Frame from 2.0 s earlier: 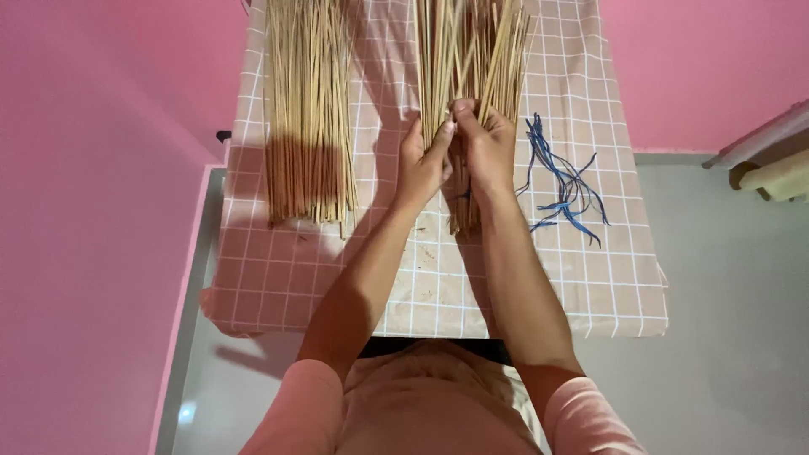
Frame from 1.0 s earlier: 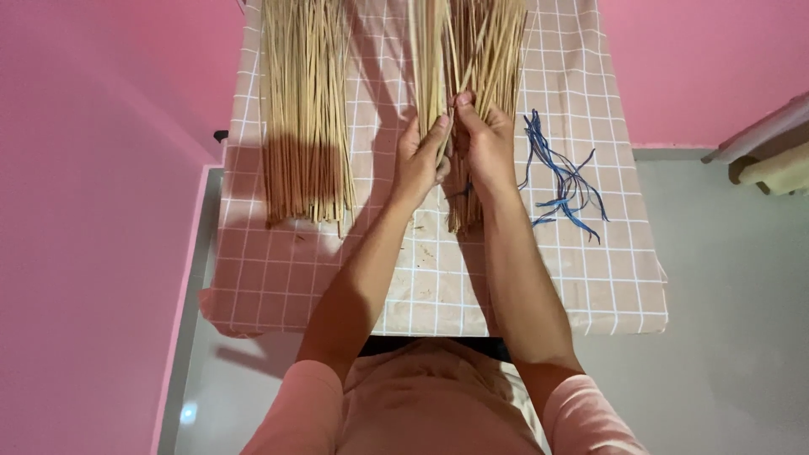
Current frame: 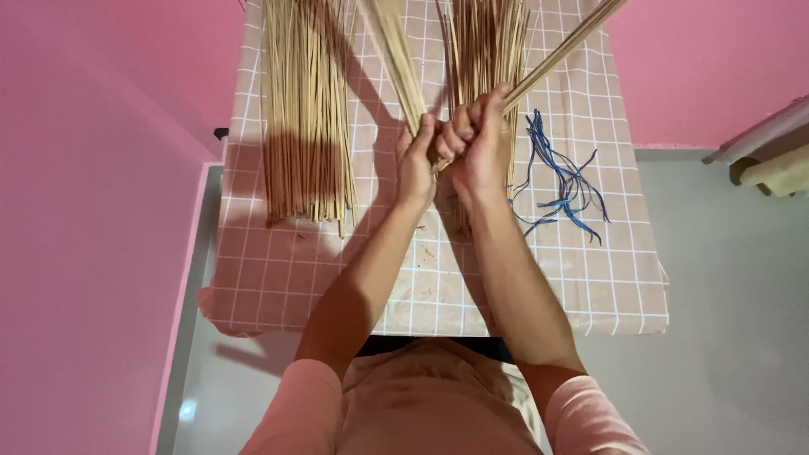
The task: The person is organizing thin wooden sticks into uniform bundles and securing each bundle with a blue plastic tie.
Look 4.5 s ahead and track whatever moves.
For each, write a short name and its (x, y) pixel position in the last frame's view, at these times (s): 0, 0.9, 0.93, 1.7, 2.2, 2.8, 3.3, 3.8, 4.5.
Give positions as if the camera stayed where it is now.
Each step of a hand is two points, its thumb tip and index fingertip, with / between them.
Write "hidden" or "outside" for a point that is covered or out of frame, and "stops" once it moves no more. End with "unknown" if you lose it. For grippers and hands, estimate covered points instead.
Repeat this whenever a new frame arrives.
handful of loose thin wooden sticks: (397, 61) (371, 59) (374, 59) (379, 62) (382, 62) (426, 62) (444, 64) (413, 62) (431, 65)
bundle of thin wooden sticks: (554, 58) (504, 56) (496, 56) (482, 59) (487, 57) (500, 59) (502, 61) (521, 58) (496, 61)
left hand: (427, 117)/(440, 111) (412, 111)/(421, 123) (412, 110)/(421, 121) (419, 112)/(423, 121) (417, 110)/(425, 122) (446, 120)/(449, 124) (451, 118)/(448, 136) (425, 113)/(422, 111) (445, 122)/(443, 123)
right hand: (507, 94)/(481, 130) (486, 93)/(452, 131) (490, 91)/(452, 121) (469, 95)/(456, 111) (476, 96)/(449, 107) (468, 80)/(464, 119) (479, 90)/(470, 101) (489, 88)/(480, 103) (454, 102)/(452, 110)

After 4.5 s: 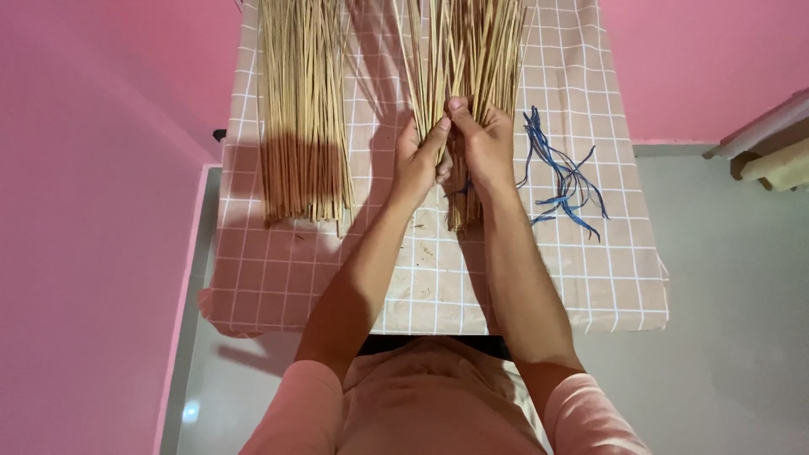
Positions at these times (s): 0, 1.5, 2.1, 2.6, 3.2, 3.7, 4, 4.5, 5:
handful of loose thin wooden sticks: (429, 63) (425, 64) (425, 63) (430, 63) (391, 62) (357, 65) (347, 66) (425, 66) (439, 68)
bundle of thin wooden sticks: (493, 58) (502, 57) (523, 57) (500, 60) (535, 57) (549, 65) (529, 63) (506, 62) (515, 62)
left hand: (443, 121)/(441, 122) (439, 123)/(430, 102) (432, 113)/(441, 117) (447, 118)/(442, 122) (413, 113)/(421, 115) (401, 112)/(408, 125) (403, 106)/(409, 117) (442, 126)/(434, 125) (449, 125)/(450, 128)
right hand: (452, 100)/(449, 108) (468, 92)/(458, 95) (490, 85)/(475, 99) (453, 99)/(449, 113) (494, 89)/(471, 95) (462, 105)/(439, 150) (464, 102)/(433, 143) (443, 108)/(448, 110) (461, 99)/(456, 105)

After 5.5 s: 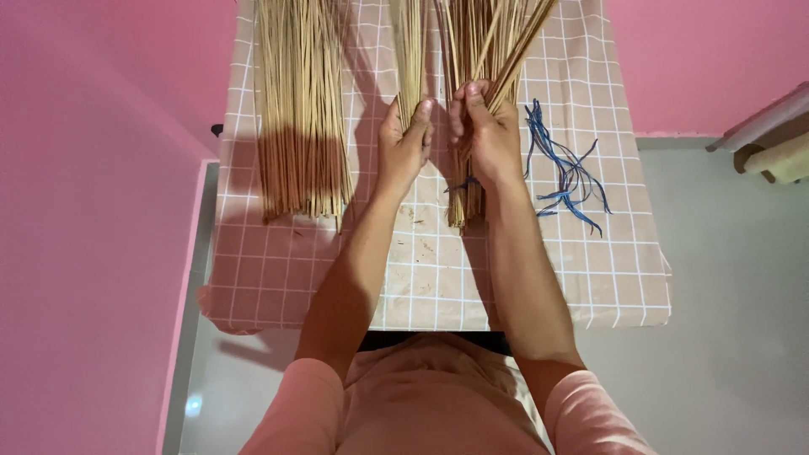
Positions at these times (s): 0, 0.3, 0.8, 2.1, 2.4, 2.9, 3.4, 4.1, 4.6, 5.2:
handful of loose thin wooden sticks: (410, 56) (416, 55) (423, 57) (423, 57) (428, 57) (422, 59) (425, 59) stops
bundle of thin wooden sticks: (520, 51) (520, 50) (508, 52) (544, 45) (545, 47) (511, 51) (509, 52) (531, 47) (507, 51) (521, 48)
left hand: (426, 108)/(420, 87) (430, 113)/(410, 81) (434, 115)/(424, 89) (430, 112)/(441, 111) (437, 117)/(444, 110) (432, 111)/(443, 110) (442, 114)/(439, 114) (436, 113)/(443, 101) (440, 118)/(448, 109) (445, 120)/(452, 103)
right hand: (471, 87)/(456, 97) (488, 76)/(476, 116) (456, 93)/(446, 94) (510, 76)/(484, 100) (500, 76)/(485, 117) (465, 89)/(459, 98) (458, 86)/(460, 88) (493, 81)/(484, 81) (461, 97)/(455, 95) (475, 83)/(465, 85)

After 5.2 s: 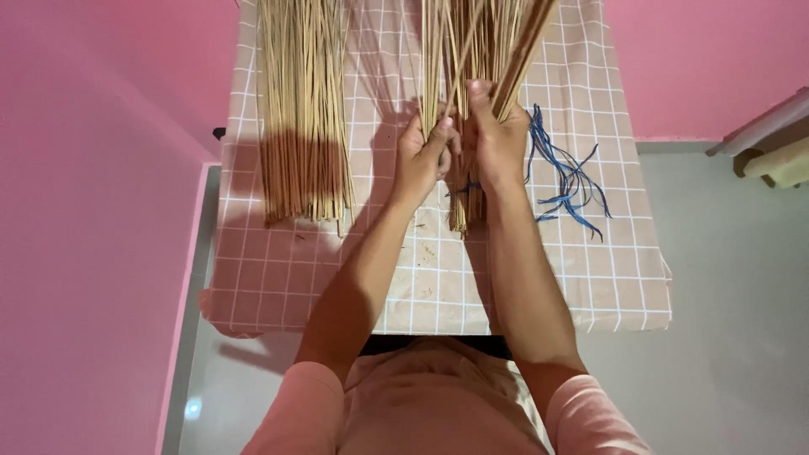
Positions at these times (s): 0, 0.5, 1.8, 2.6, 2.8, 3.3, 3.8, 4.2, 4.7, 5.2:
handful of loose thin wooden sticks: (431, 61) (425, 64) (439, 62) (450, 60) (402, 52) (358, 65) stops
bundle of thin wooden sticks: (522, 53) (521, 57) (517, 54) (521, 53) (523, 53) (536, 47) (446, 49) (468, 48) (416, 41) (376, 47)
left hand: (446, 123)/(453, 107) (431, 115)/(449, 113) (448, 122)/(438, 97) (452, 125)/(453, 111) (403, 105)/(417, 115) (372, 115)/(329, 90) (487, 54)/(475, 55) (494, 66)/(486, 74) (457, 75)/(457, 52) (444, 79)/(424, 115)
right hand: (476, 88)/(466, 89) (484, 88)/(473, 90) (459, 98)/(460, 89) (462, 96)/(464, 93) (476, 89)/(461, 102) (449, 100)/(444, 130) (406, 152)/(406, 147) (416, 153)/(414, 141) (409, 148)/(433, 126) (429, 149)/(428, 159)

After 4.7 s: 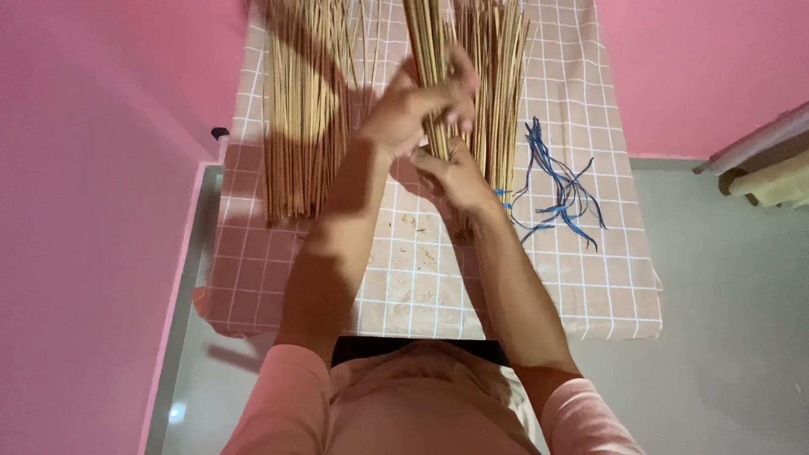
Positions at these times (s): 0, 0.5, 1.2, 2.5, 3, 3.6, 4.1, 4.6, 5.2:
bundle of thin wooden sticks: (429, 54) (390, 58) (353, 92) (383, 120) (356, 115) (336, 122) (340, 117) (338, 111) (508, 75)
blue plastic tie: hidden hidden hidden (506, 136) (490, 141) (488, 147) (477, 146) (502, 159) (548, 124)
left hand: (469, 89)/(470, 68) (455, 92)/(434, 126) (491, 132)/(486, 116) (469, 156)/(470, 140) (445, 141)/(441, 138) (454, 155)/(450, 164) (453, 127)/(453, 139) (466, 175)/(453, 163) (596, 100)/(564, 107)
right hand: (415, 157)/(438, 137) (434, 159)/(433, 168) (476, 155)/(483, 146) (530, 145)/(530, 135) (514, 160)/(513, 159) (499, 148)/(490, 156) (470, 192)/(463, 198) (521, 156)/(523, 149) (555, 155)/(565, 145)

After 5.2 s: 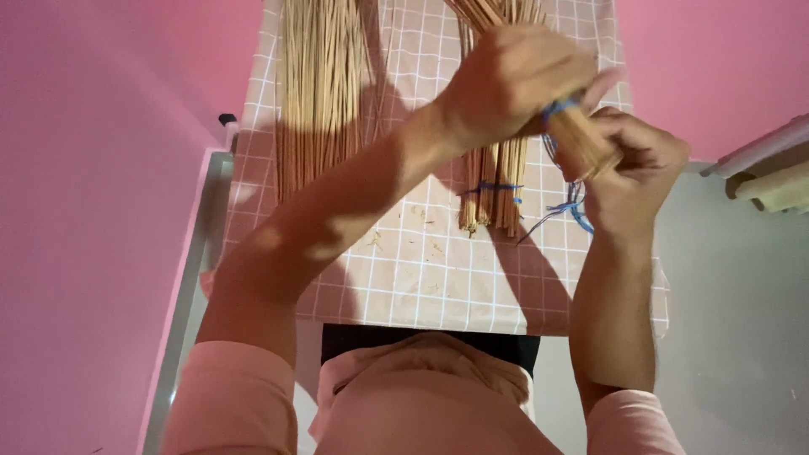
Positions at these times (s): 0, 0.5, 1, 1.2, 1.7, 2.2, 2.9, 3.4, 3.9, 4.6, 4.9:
bundle of thin wooden sticks: (518, 57) (493, 115) (471, 110) (466, 116) (455, 128) (453, 128) (451, 133) (447, 133) stops
blue plastic tie: (557, 109) (531, 145) (493, 144) (481, 151) (477, 160) (471, 179) (466, 191) (467, 185) stops
left hand: (609, 84)/(574, 91) (510, 159)/(550, 130) (481, 124)/(480, 116) (480, 134)/(481, 127) (471, 166)/(483, 132) (466, 180)/(465, 171) (460, 187)/(458, 181) (457, 181)/(448, 187) (455, 182)/(451, 190) (450, 176)/(447, 185) (437, 180)/(433, 180)
right hand: (563, 142)/(574, 131) (548, 134)/(551, 137) (507, 138)/(515, 120) (492, 142)/(498, 136) (481, 169)/(482, 150) (474, 175)/(479, 168) (487, 191)/(475, 185) (478, 182)/(470, 178) (470, 186)/(470, 185) (479, 183)/(466, 182) (493, 186)/(483, 191)

